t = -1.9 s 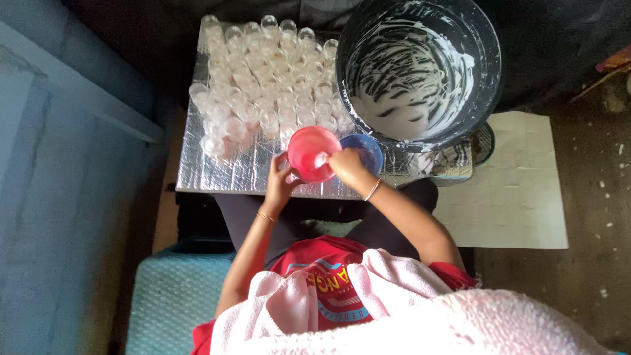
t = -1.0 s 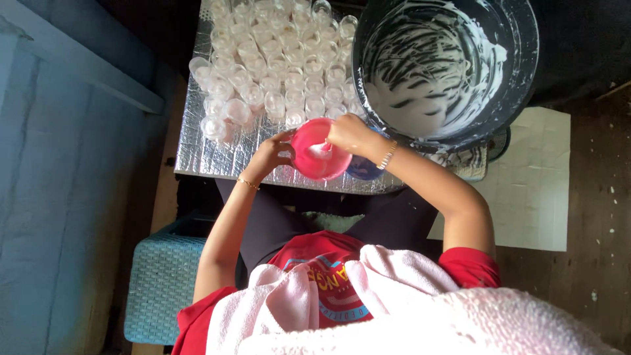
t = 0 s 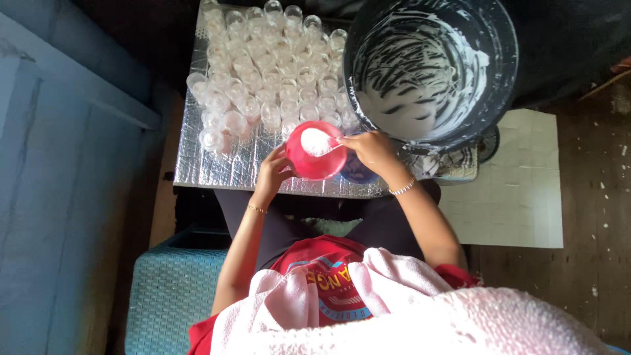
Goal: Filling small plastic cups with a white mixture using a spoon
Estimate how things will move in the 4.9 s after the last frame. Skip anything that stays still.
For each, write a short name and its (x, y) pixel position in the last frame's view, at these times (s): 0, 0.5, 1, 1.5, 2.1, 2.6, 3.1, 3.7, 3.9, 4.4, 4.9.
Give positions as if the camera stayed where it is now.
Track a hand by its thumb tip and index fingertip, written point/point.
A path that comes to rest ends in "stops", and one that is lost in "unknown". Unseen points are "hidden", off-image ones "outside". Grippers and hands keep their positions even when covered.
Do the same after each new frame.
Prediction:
pink plastic funnel: (315, 151) (310, 143) (311, 138) (304, 135) (314, 147) (318, 149) (316, 148) (308, 146) (301, 143) (289, 137) (288, 138)
pink plastic spoon: (325, 144) (340, 153) (347, 156) (351, 160) (348, 155) (321, 159) (324, 153) (332, 138) (353, 143) (370, 151) (374, 154)
left hand: (302, 174)/(299, 169) (300, 170)/(294, 165) (301, 170)/(292, 165) (295, 165)/(286, 161) (306, 179)/(299, 174) (308, 179)/(302, 176) (305, 178)/(300, 175) (297, 173)/(290, 170) (294, 173)/(285, 168) (284, 170)/(271, 163) (283, 171)/(269, 169)
right hand: (354, 143)/(340, 143) (361, 171)/(353, 158) (368, 180)/(359, 164) (370, 184)/(360, 168) (360, 183)/(356, 167) (325, 169)/(328, 173) (329, 158)/(328, 158) (352, 149)/(344, 146) (381, 160)/(366, 152) (393, 174)/(382, 165) (397, 178)/(385, 165)

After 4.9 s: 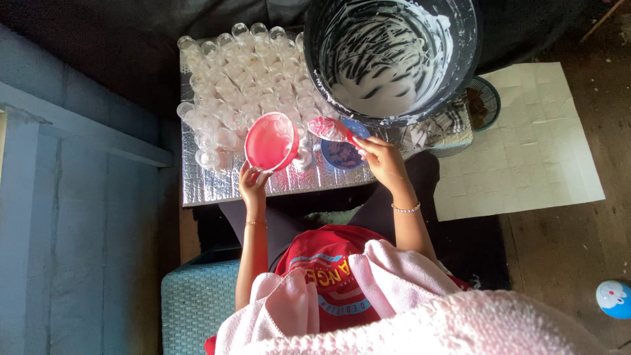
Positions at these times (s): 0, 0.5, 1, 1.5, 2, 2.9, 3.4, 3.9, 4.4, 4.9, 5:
pink plastic funnel: (272, 142) (269, 141) (342, 144) stops
pink plastic spoon: (338, 132) (350, 134) (377, 159) (366, 164) stops
small clear plastic cup: (302, 158) (302, 158) (302, 158) (300, 157) (304, 155) (254, 150) (183, 105) hidden hidden hidden hidden
small clear plastic cup: (187, 112) (187, 112) (187, 112) (187, 112) (187, 112) (187, 112) (194, 112) (199, 111) (241, 137) (291, 160) (286, 159)
left hand: (271, 172)/(258, 173) (268, 171)/(256, 175) (334, 169)/(328, 165) (306, 158)/(300, 148) (314, 162)/(299, 146) (253, 151)/(250, 154) (191, 119)/(182, 98) (208, 123)/(194, 101) (237, 149)/(232, 123) (296, 170)/(288, 146) (295, 170)/(277, 147)
right hand: (368, 151)/(352, 141) (372, 156)/(361, 141) (379, 171)/(383, 157) (369, 159)/(377, 145) (368, 163)/(386, 143) (390, 160)/(406, 145) (389, 152)/(402, 137) (399, 139)/(410, 122) (410, 158)/(416, 144) (367, 150)/(369, 139) (368, 149)/(368, 139)

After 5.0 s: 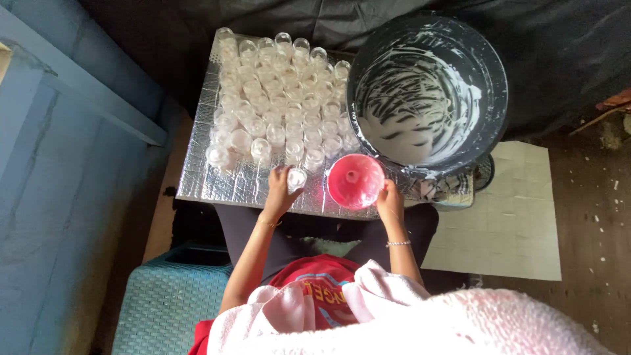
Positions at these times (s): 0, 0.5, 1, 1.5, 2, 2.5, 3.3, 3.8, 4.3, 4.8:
pink plastic funnel: (356, 181) (350, 168) (301, 171) (295, 171) (292, 172) (292, 172) (293, 172) (306, 173) stops
pink plastic spoon: (377, 206) (377, 206) (377, 206) (365, 188) (405, 156) (428, 112) (401, 137) (401, 135) (382, 129) (377, 121)
left hand: (303, 192)/(292, 165) (265, 203)/(251, 199) (277, 186)/(268, 181) (277, 180)/(262, 179) (216, 196)/(211, 198) (206, 203)/(208, 213) (260, 166)/(287, 165) (280, 171)/(300, 167) (272, 171)/(295, 167) (260, 178)/(272, 173)
right hand: (380, 190)/(382, 181) (368, 183)/(371, 172) (326, 179)/(329, 170) (372, 203)/(375, 199) (414, 175)/(416, 185) (426, 141)/(424, 145) (405, 140)/(400, 144) (411, 146)/(415, 151) (387, 140)/(384, 136) (389, 138)/(385, 132)

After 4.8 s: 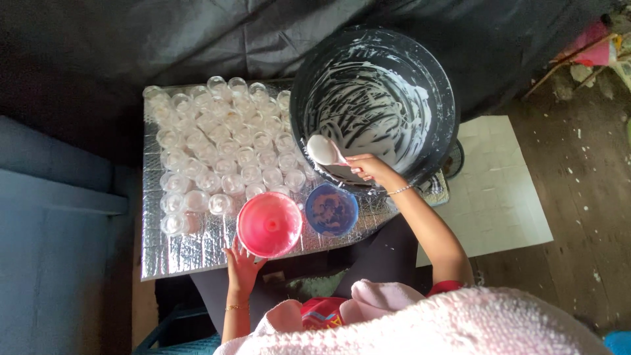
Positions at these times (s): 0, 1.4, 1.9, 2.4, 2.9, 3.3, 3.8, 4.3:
pink plastic spoon: (331, 154) (282, 231) (285, 238) (276, 226) (276, 218) (277, 225) (278, 214) (271, 214)
left hand: (223, 249)/(237, 233) (273, 253)/(267, 252) stops
right hand: (349, 166)/(344, 159) (301, 233)/(296, 231) (301, 241)/(298, 240) (300, 237)/(290, 224) (296, 232)/(285, 216) (298, 229)/(289, 223) (298, 231)/(290, 216) (292, 224)/(284, 212)

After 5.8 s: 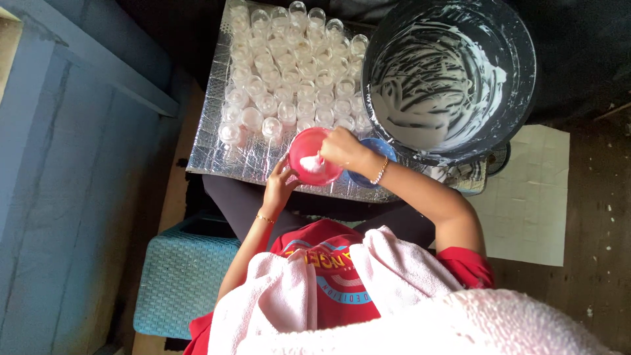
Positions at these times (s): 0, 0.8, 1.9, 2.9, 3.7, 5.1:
pink plastic spoon: (314, 163) (318, 143) (318, 154) (317, 141) (318, 151) (316, 152)
right hand: (327, 151)/(331, 156) (331, 146)/(332, 146) (334, 165)/(333, 165) (331, 155)/(325, 147) (331, 166)/(328, 154) (325, 143)/(330, 154)

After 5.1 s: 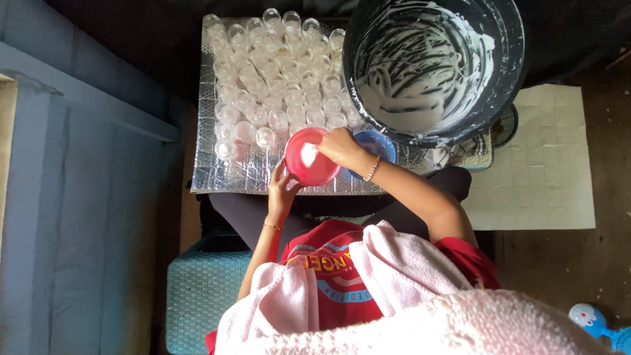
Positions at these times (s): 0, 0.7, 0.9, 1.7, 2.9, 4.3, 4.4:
pink plastic spoon: (311, 153) (310, 159) (310, 170) (312, 140) (314, 141) (318, 160) (320, 165)
right hand: (318, 143)/(325, 152) (309, 154)/(317, 157) (311, 156)/(322, 162) (322, 143)/(330, 146) (333, 155)/(327, 145) (328, 168)/(328, 167) (327, 167)/(330, 170)

